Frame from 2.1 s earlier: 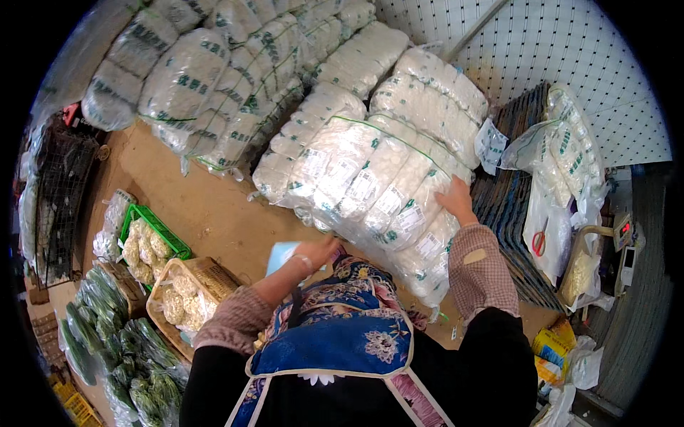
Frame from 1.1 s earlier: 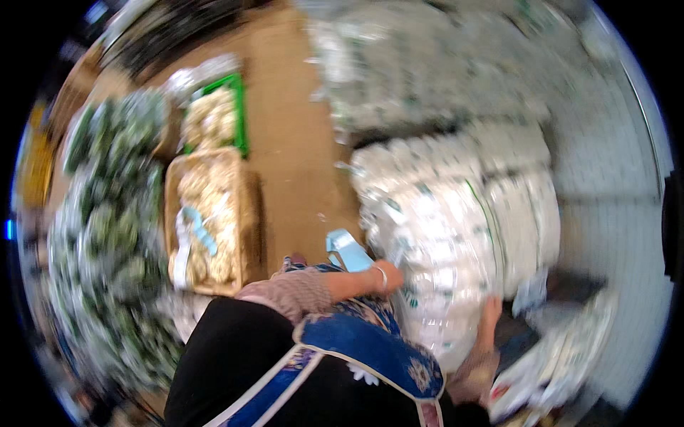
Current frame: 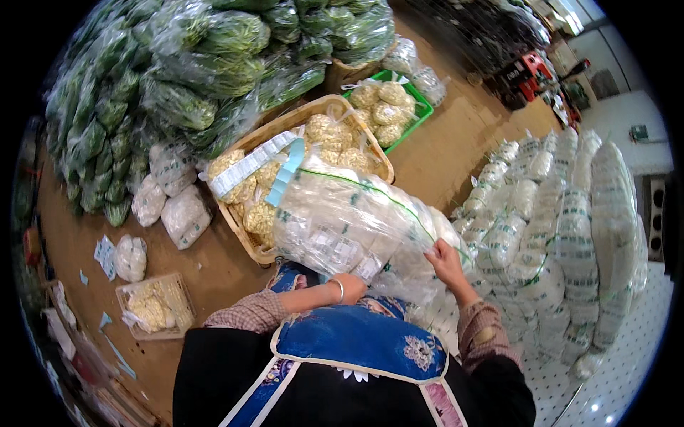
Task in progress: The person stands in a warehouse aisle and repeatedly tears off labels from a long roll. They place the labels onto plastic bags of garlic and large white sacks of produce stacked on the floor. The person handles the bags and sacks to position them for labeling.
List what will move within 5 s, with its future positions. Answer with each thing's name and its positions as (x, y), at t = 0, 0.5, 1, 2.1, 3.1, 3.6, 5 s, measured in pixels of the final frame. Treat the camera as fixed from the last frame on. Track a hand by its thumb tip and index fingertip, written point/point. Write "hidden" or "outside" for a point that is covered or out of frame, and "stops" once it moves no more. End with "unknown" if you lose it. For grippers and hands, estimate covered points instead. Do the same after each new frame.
large labeled white produce sack with green strap: (363, 230) (350, 181) (341, 171) (345, 162) stops
long label strip with blue backing: (285, 173) (287, 161) (291, 142) (406, 319) (393, 396) (378, 392) (417, 320)
white printed adhesive label: hidden hidden hidden hidden hidden (394, 409) (440, 361)
left hand: (360, 297)/(355, 294) (388, 221)/(384, 225) (353, 199)/(349, 200) (374, 344)/(383, 334) (368, 394)/(373, 390) (356, 393)/(357, 390) (417, 349)/(417, 350)
right hand: (426, 254)/(436, 255) (374, 150)/(378, 141) (334, 142)/(335, 137) (420, 323)/(423, 308) (392, 397)/(405, 388) (383, 411)/(387, 408) (439, 365)/(437, 359)

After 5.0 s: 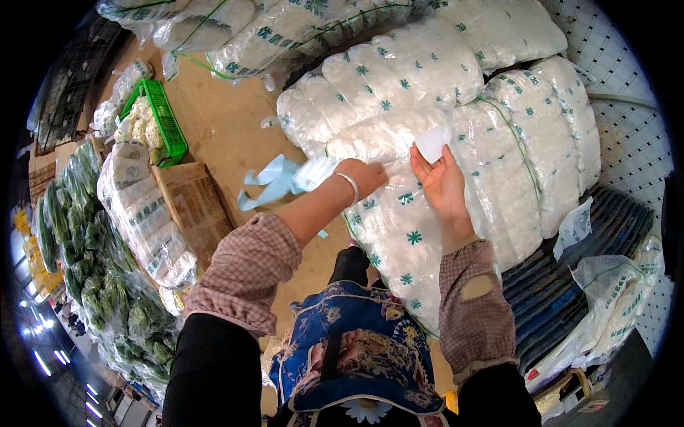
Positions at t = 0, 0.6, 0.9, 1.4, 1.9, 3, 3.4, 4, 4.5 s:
long label strip with blue backing: (286, 178) (276, 162) (277, 162) (287, 182) (298, 224) (303, 299) (355, 279) (343, 247) (347, 247)
white printed adhesive label: (433, 142) (444, 86) (380, 115) (374, 129) (368, 142) stops
white printed adhesive label: hidden hidden hidden hidden (318, 251) (370, 290) (439, 231) (384, 164) (386, 185)
left hand: (368, 184)/(378, 179) (321, 162)/(332, 158) (320, 158)/(330, 154) (289, 188)/(299, 169) (295, 268)/(295, 252) (358, 311)/(365, 308) (351, 300)/(352, 291) (340, 226)/(348, 213) (346, 261)/(337, 236)
right hand: (445, 147)/(429, 141) (445, 81)/(436, 79) (373, 116)/(374, 116) (351, 179)/(350, 142) (405, 140)/(398, 118) (364, 326)/(363, 315) (448, 240)/(441, 240) (387, 189)/(377, 179) (390, 231)/(381, 211)

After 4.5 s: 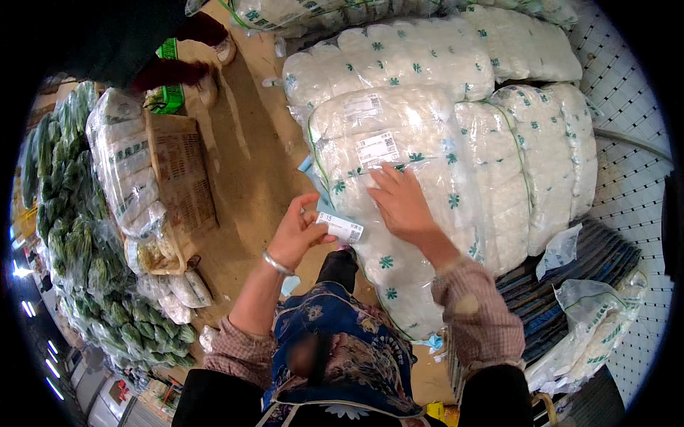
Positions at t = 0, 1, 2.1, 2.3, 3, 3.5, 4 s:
long label strip with blue backing: (329, 211) (383, 329) (331, 265) (355, 280) (371, 302) (329, 233) (346, 285)
white printed adhesive label: (340, 226) (405, 353) (341, 277) (371, 287) (401, 326) (401, 236) (394, 234)
left hand: (325, 225)/(320, 197) (390, 351)/(394, 342) (335, 285)/(323, 265) (363, 304)/(354, 286) (387, 320)/(390, 313) (365, 257)/(372, 238) (344, 299)/(334, 282)
right hand: (379, 204)/(373, 179) (414, 337)/(411, 332) (397, 244)/(404, 212) (380, 290)/(389, 253) (405, 312)/(399, 303) (402, 222)/(397, 210) (412, 281)/(418, 255)

